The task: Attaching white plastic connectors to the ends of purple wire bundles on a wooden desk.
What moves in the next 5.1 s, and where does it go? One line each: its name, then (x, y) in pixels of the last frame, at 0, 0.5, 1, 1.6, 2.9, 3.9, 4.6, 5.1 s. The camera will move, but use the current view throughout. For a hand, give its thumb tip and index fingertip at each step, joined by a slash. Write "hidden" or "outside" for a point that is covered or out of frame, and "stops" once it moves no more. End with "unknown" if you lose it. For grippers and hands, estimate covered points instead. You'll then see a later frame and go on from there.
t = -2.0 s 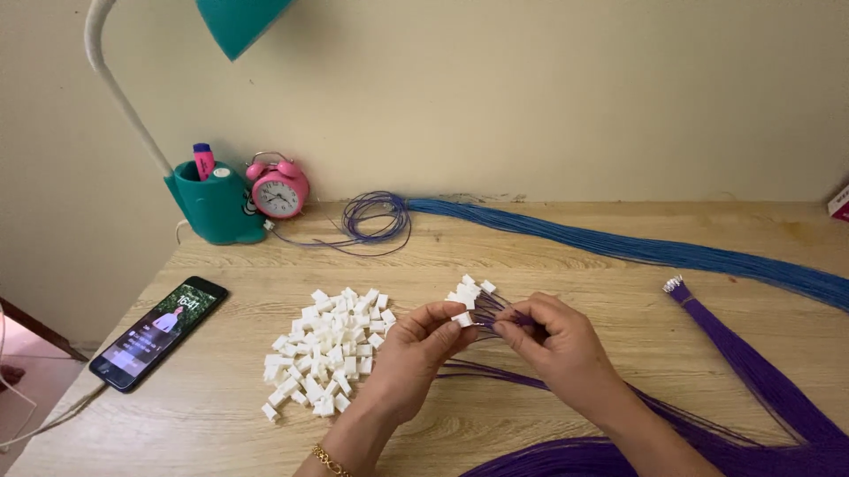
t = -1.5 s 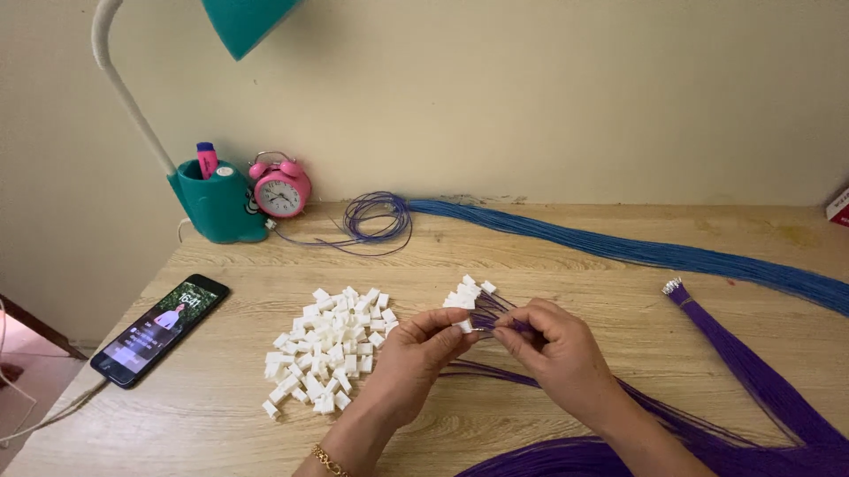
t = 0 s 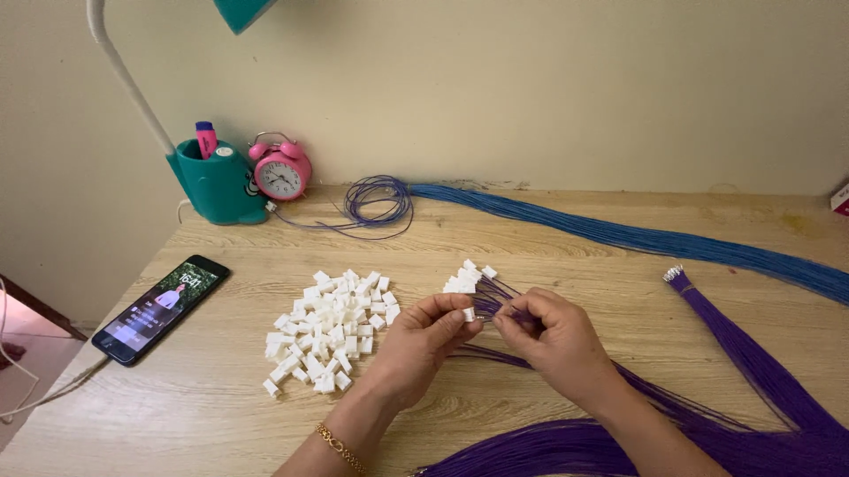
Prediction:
thin bunch of loose purple wires: (497, 356) (497, 356) (497, 356) (497, 356) (497, 356) (459, 352) (461, 349) hidden
left hand: (462, 316)/(465, 305) (464, 316)/(468, 306) (468, 317)/(468, 309) (453, 307)/(459, 292) (488, 332)/(477, 323) (405, 281)/(407, 267) (402, 288)/(416, 277) (406, 283)/(421, 273)
right hand: (500, 321)/(501, 325) (496, 327)/(498, 331) (496, 327)/(496, 329) (498, 311)/(496, 310) (507, 295)/(499, 293) (463, 357)/(475, 348) (467, 354)/(474, 340) (480, 329)/(488, 327)

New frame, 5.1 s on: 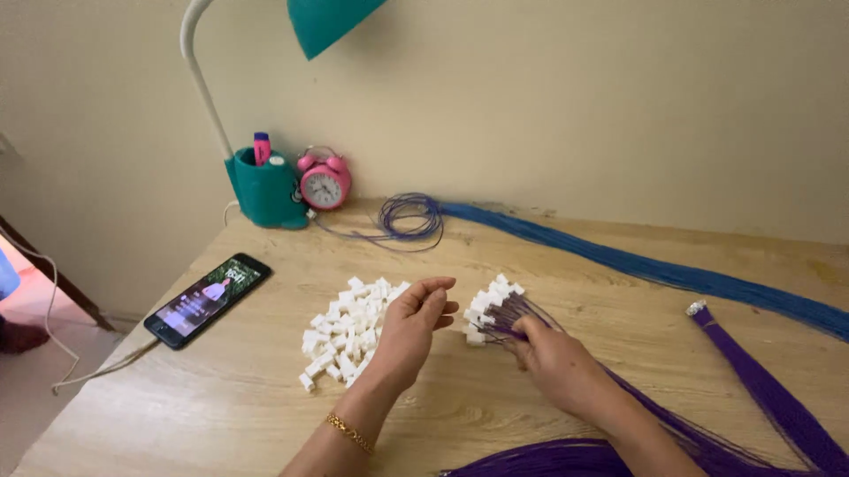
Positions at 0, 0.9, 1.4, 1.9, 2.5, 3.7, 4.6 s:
left hand: (441, 293)/(455, 285) (490, 296)/(507, 290) (495, 329)/(499, 333) (491, 331)/(498, 328) (480, 332)/(482, 315) (486, 336)/(493, 321) (488, 335)/(494, 324)
right hand: (506, 345)/(514, 344) (494, 355)/(490, 353) (503, 338)/(497, 356) (514, 326)/(504, 322) (520, 334)/(522, 338) (517, 342)/(517, 346) (507, 341)/(505, 343)

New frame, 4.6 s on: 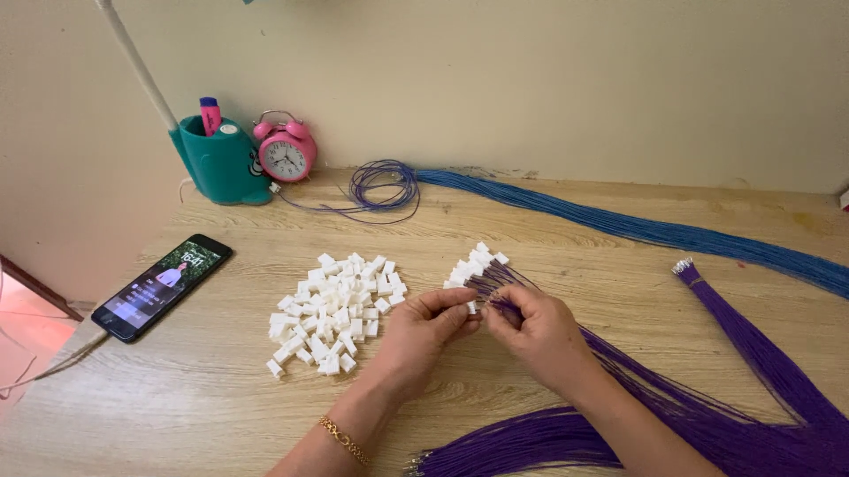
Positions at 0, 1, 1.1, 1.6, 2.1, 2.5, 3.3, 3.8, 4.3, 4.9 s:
left hand: (467, 308)/(473, 296) (404, 296)/(402, 289) (404, 293)/(403, 292) (458, 289)/(453, 284) (474, 295)/(476, 299) (473, 293)/(475, 301) (458, 293)/(456, 277) (464, 304)/(467, 280) stops
right hand: (487, 313)/(486, 315) (505, 292)/(499, 293) (499, 297)/(495, 294) (493, 301)/(489, 302) (496, 305)/(492, 301) (499, 293)/(492, 289) (501, 297)/(500, 293) (499, 305)/(501, 299) stops

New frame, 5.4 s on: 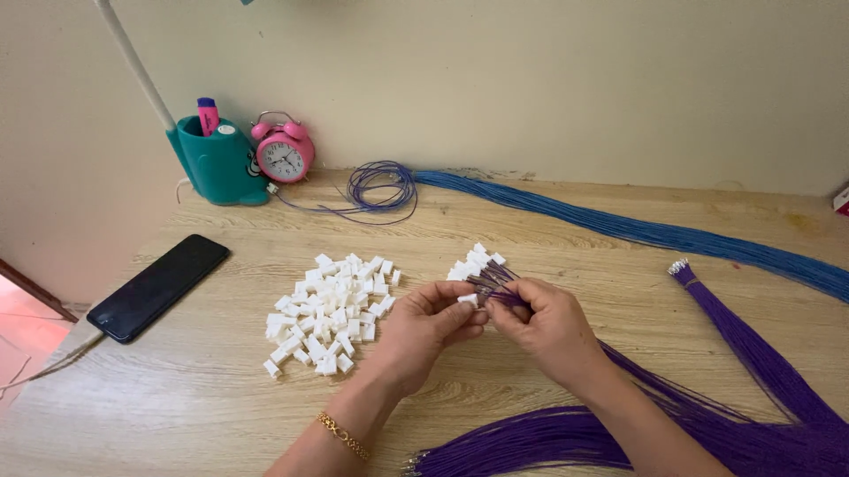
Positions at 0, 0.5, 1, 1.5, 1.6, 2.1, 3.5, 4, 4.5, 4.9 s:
white plastic connector: hidden hidden hidden hidden hidden hidden hidden (464, 284) (470, 286) (481, 292)
left hand: (471, 306)/(470, 294) (465, 301)/(471, 294) (475, 294)/(477, 295) (471, 294)/(476, 294) (471, 295)/(475, 296) (401, 268)/(407, 257) (468, 298)/(476, 292) (460, 288)/(470, 273) (461, 282)/(469, 274) (474, 290)/(489, 274)
right hand: (493, 308)/(493, 306) (493, 295)/(487, 297) (489, 307)/(482, 306) (491, 306)/(481, 301) (493, 300)/(483, 301) (498, 301)/(497, 299) (495, 308)/(497, 305) (506, 300)/(506, 297) (503, 304)/(504, 299) (508, 298)/(509, 304)

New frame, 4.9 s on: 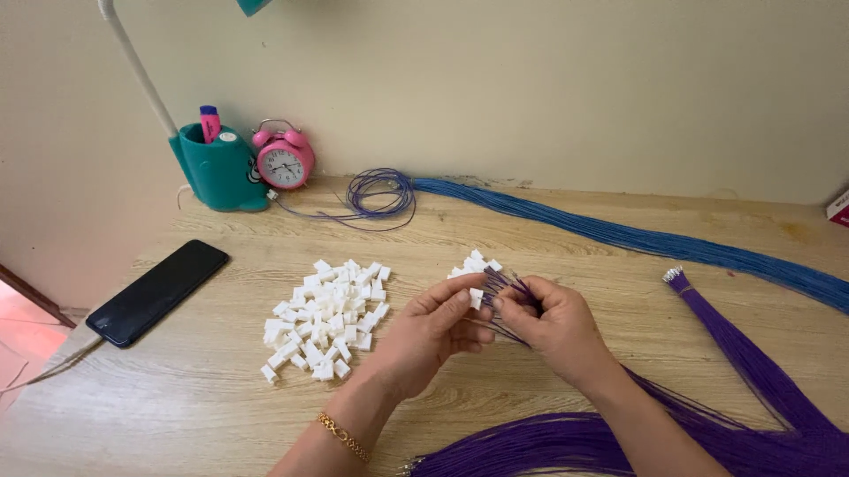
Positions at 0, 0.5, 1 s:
left hand: (468, 295)/(483, 280) (456, 288)/(451, 287) (458, 296)/(472, 278)

